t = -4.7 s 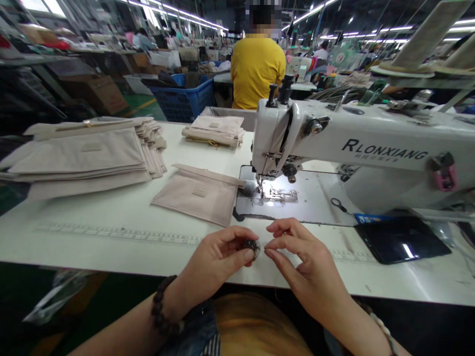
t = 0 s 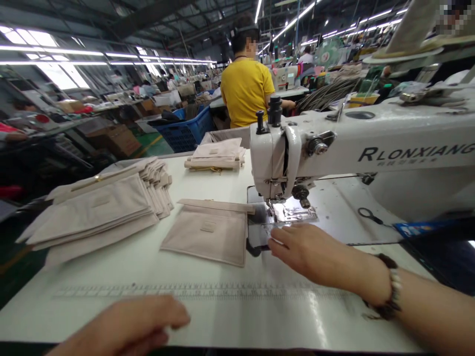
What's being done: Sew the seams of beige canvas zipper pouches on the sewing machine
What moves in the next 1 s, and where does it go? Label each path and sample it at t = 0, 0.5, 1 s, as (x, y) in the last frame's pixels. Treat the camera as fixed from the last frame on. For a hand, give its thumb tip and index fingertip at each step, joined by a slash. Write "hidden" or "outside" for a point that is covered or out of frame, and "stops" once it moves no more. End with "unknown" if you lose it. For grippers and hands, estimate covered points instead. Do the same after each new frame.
beige canvas zipper pouch: (207, 230) (212, 233) (226, 254)
right hand: (282, 250)/(281, 255) (277, 248)/(271, 249) (277, 257)/(266, 250)

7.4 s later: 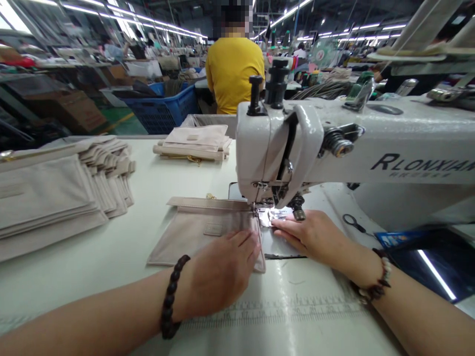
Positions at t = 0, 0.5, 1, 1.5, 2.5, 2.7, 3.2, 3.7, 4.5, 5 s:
beige canvas zipper pouch: (210, 232) (209, 232) (209, 230) (209, 231) (210, 227) (212, 223) (212, 220) (213, 222) (212, 216) (213, 212)
left hand: (252, 268)/(263, 247) (247, 271)/(261, 248) (245, 269)/(258, 247) (243, 276)/(258, 252) (249, 265)/(256, 249) (248, 257)/(253, 247) (255, 256)/(257, 245) (252, 254)/(257, 247) (254, 251)/(259, 245) (254, 245)/(259, 239)
right hand: (278, 232)/(281, 233) (299, 199)/(313, 216) (295, 199)/(308, 214) (296, 199)/(310, 214) (267, 275)/(264, 266) (266, 269)/(263, 261) (269, 269)/(270, 261) (267, 261)/(264, 257) (263, 263)/(266, 266) (261, 249)/(265, 256)

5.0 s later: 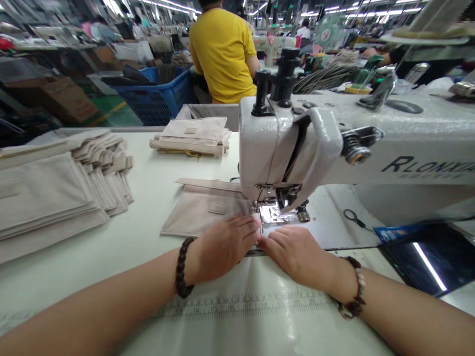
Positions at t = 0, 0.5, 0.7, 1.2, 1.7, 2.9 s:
beige canvas zipper pouch: (215, 210) (215, 205) (216, 205) (216, 197) (217, 189) (203, 257)
left hand: (256, 241)/(260, 235) (251, 241)/(256, 236) (253, 239)/(258, 236) (252, 230)/(257, 225) (247, 220)/(253, 215) (248, 233)/(247, 228)
right hand: (263, 246)/(267, 251) (274, 250)/(268, 244) (272, 250)/(262, 240) (267, 242)/(260, 230) (266, 240)/(262, 231) (268, 238)/(263, 232)

